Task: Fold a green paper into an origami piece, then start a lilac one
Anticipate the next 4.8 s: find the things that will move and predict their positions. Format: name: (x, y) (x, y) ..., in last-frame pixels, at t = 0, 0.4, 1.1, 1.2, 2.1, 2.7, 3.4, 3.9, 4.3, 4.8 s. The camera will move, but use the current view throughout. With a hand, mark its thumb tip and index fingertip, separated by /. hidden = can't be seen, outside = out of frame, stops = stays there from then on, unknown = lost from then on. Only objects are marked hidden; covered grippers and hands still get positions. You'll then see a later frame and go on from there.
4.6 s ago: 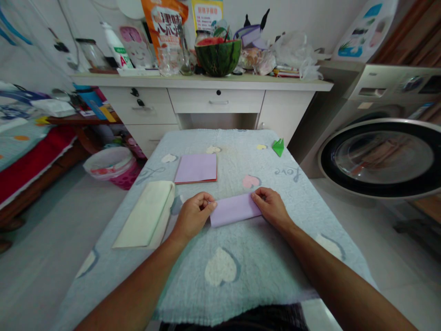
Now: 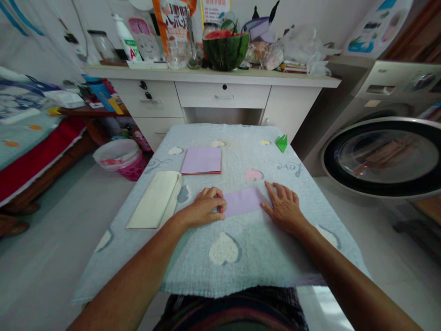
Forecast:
lilac paper sheet: (240, 201) (238, 201) (236, 202) (237, 202) (235, 203) (239, 198) (235, 192) (238, 197) (239, 200) (237, 194)
left hand: (222, 218)/(221, 215) (222, 218)/(222, 215) (221, 220)/(220, 211) (220, 220)/(219, 210) (225, 222)/(225, 194) (227, 211)/(225, 186) (212, 197)/(222, 197) (221, 214)/(234, 203) (226, 218)/(235, 208) (226, 206)/(227, 208)
right hand: (264, 202)/(266, 183) (254, 194)/(247, 184) (241, 209)/(246, 184) (250, 207)/(255, 183) (243, 204)/(241, 191) (252, 189)/(251, 191) (259, 192)/(251, 191) (253, 204)/(244, 196) (251, 210)/(246, 201) (249, 202)/(250, 204)

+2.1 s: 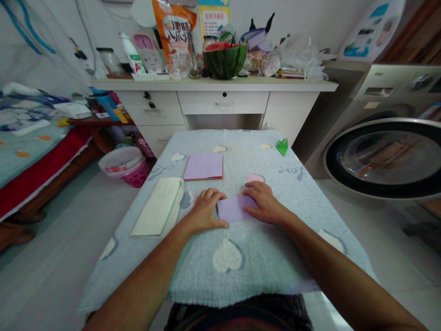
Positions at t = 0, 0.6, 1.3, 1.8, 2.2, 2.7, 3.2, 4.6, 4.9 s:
lilac paper sheet: (238, 209) (241, 204) (237, 197) (240, 202) (241, 205) (239, 200) stops
left hand: (227, 228)/(227, 200) (230, 217)/(227, 192) (214, 202)/(225, 203) (224, 220)/(236, 208) (229, 224)/(237, 213) (228, 212)/(229, 214) (226, 202)/(226, 189) (228, 211)/(231, 192) (227, 207)/(236, 201)
right hand: (246, 210)/(243, 196) (254, 194)/(253, 196) (261, 197)/(253, 196) (255, 209)/(246, 201) (254, 216)/(248, 206) (251, 208)/(252, 209) (251, 195)/(252, 191) (253, 201)/(250, 197) (252, 199)/(250, 192)

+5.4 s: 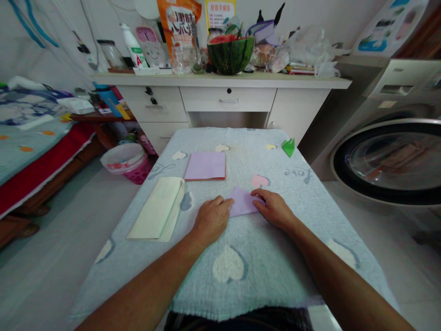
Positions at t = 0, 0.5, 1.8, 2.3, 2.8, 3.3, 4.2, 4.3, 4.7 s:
lilac paper sheet: (242, 203) (240, 203) (246, 207) (247, 211) (249, 214) stops
left hand: (228, 207)/(234, 203) (230, 205)/(226, 197) (237, 206)/(235, 210) (238, 208)/(235, 215) (239, 210)/(236, 217) (239, 211)/(236, 218) (239, 211)/(233, 219) (238, 211)/(232, 217) (237, 212)/(229, 217)
right hand: (254, 201)/(250, 196) (254, 200)/(250, 195) (254, 198)/(254, 202) (252, 199)/(251, 201) (251, 199)/(254, 206) (251, 199)/(254, 206) (252, 199)/(254, 206) (251, 200)/(253, 205) (248, 200)/(250, 204)

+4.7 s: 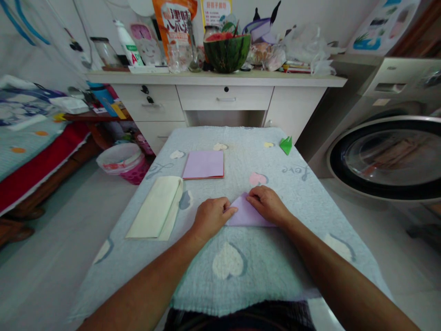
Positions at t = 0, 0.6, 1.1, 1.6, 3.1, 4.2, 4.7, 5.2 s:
lilac paper sheet: (245, 212) (245, 213) (249, 215) (251, 219) (236, 215) (245, 216) (247, 215) (249, 215)
left hand: (236, 209)/(228, 214) (234, 211)/(229, 206) (242, 220)/(244, 219) (243, 222)/(245, 222) (215, 232)/(227, 218) (221, 241)/(223, 228) (220, 241)/(221, 234) (241, 228)/(238, 197)
right hand: (247, 198)/(249, 202) (246, 199)/(251, 203) (247, 199)/(252, 202) (250, 203)/(243, 203) (226, 219)/(242, 207) (267, 224)/(268, 199) (285, 226)/(281, 202) (257, 200)/(253, 196)

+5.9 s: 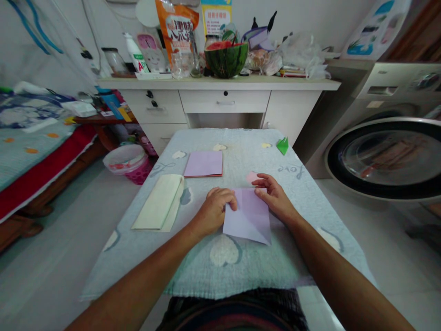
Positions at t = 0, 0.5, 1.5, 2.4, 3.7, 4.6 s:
lilac paper sheet: (247, 213) (249, 206) (244, 204) (243, 203) (242, 205) (245, 207)
left hand: (231, 208)/(235, 211) (232, 220)/(241, 217) (236, 215)/(244, 211) (230, 207)/(232, 203) (237, 212)/(237, 200) (242, 218)/(244, 204)
right hand: (256, 190)/(256, 178) (260, 189)/(259, 184) (251, 213)/(245, 197) (254, 206)/(255, 207) (252, 205)/(244, 199) (252, 204)/(244, 198)

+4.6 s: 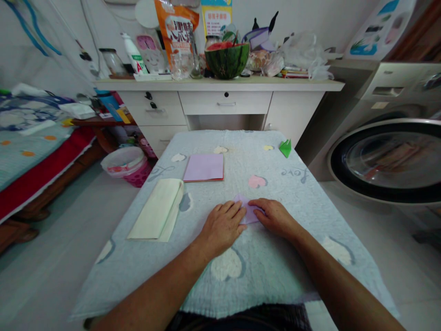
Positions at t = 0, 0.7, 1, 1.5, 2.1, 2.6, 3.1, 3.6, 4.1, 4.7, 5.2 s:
lilac paper sheet: (248, 213) (248, 213) (248, 212) (248, 212) (247, 212) (247, 211) (247, 210) (246, 210) (245, 211) (238, 212) (240, 213)
left hand: (245, 225)/(247, 211) (244, 223)/(246, 209) (244, 223)/(246, 208) (246, 224)/(246, 207) (245, 225)/(245, 203) (246, 225)/(245, 203) (246, 225)/(245, 205) (248, 223)/(242, 212) (240, 219)/(243, 209) (238, 196)/(237, 201) (239, 199)/(239, 202)
right hand: (255, 210)/(247, 204) (255, 210)/(247, 203) (256, 210)/(247, 203) (255, 210)/(248, 203) (256, 211)/(248, 203) (256, 208)/(250, 202) (251, 201)/(251, 201) (250, 200)/(250, 201) (247, 199)/(248, 203) (243, 198)/(247, 202) (242, 196)/(244, 202)

